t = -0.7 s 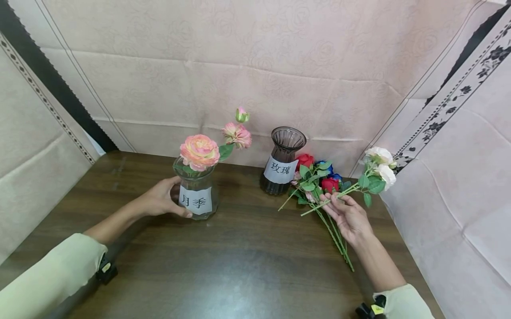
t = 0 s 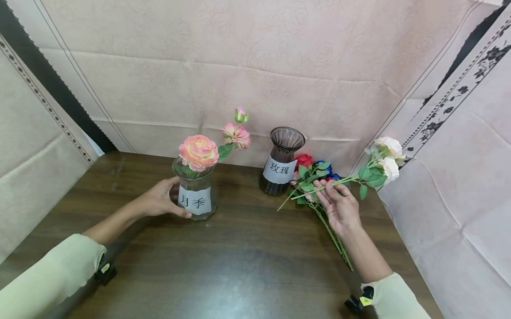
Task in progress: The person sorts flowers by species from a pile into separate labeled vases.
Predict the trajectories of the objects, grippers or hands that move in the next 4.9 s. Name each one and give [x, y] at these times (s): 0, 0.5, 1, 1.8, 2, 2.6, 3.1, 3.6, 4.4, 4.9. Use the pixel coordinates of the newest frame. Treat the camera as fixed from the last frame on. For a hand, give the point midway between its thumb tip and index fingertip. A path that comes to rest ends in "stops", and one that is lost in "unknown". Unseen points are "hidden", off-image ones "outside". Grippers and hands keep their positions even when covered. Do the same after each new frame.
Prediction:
white flower stem with bud: [366, 173] [363, 167] [351, 165] [337, 158] [330, 154] [311, 145] [292, 139] [285, 142] [271, 134] [277, 128]
right hand: [328, 184] [318, 176] [304, 173] [287, 167] [280, 163] [258, 155] [239, 153] [228, 157] [212, 164] [216, 161]

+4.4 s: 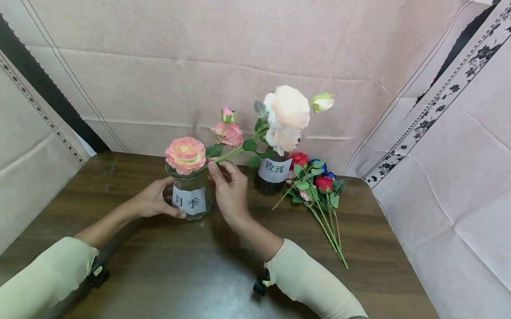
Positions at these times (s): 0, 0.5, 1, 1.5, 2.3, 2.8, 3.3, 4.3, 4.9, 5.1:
white flower stem with bud: [265, 133] [272, 127] [285, 126] [256, 129] [232, 127] [230, 128] [219, 128] [228, 132] stops
right hand: [206, 164] [210, 161] [220, 154] [205, 165] [205, 174] [208, 161] [204, 165] [238, 173] [282, 171] [292, 175]

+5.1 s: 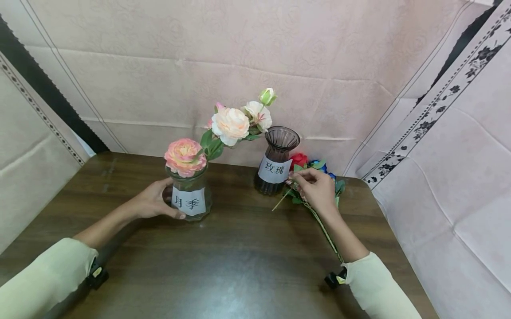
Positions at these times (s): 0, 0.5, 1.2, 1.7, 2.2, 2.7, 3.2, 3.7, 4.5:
blue rose: [314, 167] [306, 176] [316, 173] [331, 180] [331, 181] [344, 185] stops
long-stemmed red rose: [301, 164] [301, 164] [301, 164] [301, 164] [301, 164] [308, 183] [329, 181] [339, 184] [340, 185]
right hand: [292, 175] [291, 188] [308, 189] [336, 204] [332, 203] [319, 213] [337, 210] [343, 212] [342, 209]

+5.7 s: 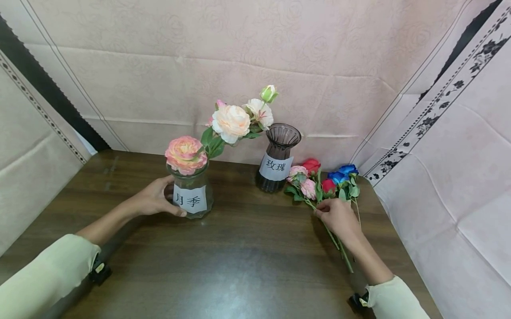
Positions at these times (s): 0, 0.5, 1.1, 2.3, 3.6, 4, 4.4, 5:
pink flower stem with bud: [307, 198] [306, 198] [304, 200] [301, 198] [308, 182] [319, 170] [325, 162] [307, 155]
right hand: [313, 212] [313, 213] [305, 215] [295, 212] [297, 201] [301, 188] [299, 178] [275, 170]

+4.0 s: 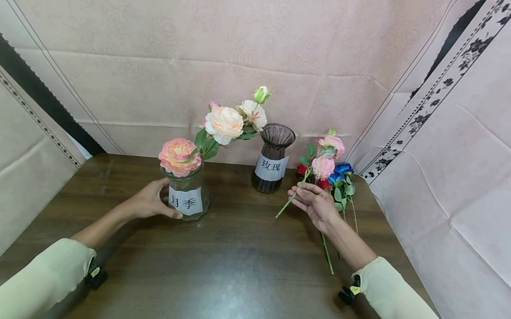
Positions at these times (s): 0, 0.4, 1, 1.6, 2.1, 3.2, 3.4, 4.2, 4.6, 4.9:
pink flower stem with bud: [314, 169] [319, 161] [302, 155] [290, 145] [275, 143] [244, 146] [247, 140] [237, 139] [234, 147] [236, 147]
right hand: [297, 188] [294, 177] [270, 170] [255, 158] [239, 154] [209, 158] [212, 155] [199, 160] stops

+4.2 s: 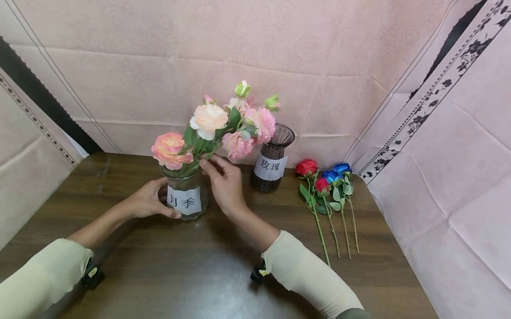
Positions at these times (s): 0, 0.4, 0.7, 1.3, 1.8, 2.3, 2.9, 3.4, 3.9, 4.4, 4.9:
pink flower stem with bud: [236, 138] [233, 147] [236, 146] [233, 140] [228, 141] [224, 139] [220, 136] [218, 134] [214, 133] stops
right hand: [199, 159] [199, 163] [201, 161] [201, 161] [201, 161] [201, 161] [200, 160] [200, 160] [205, 169] [214, 175] [234, 179]

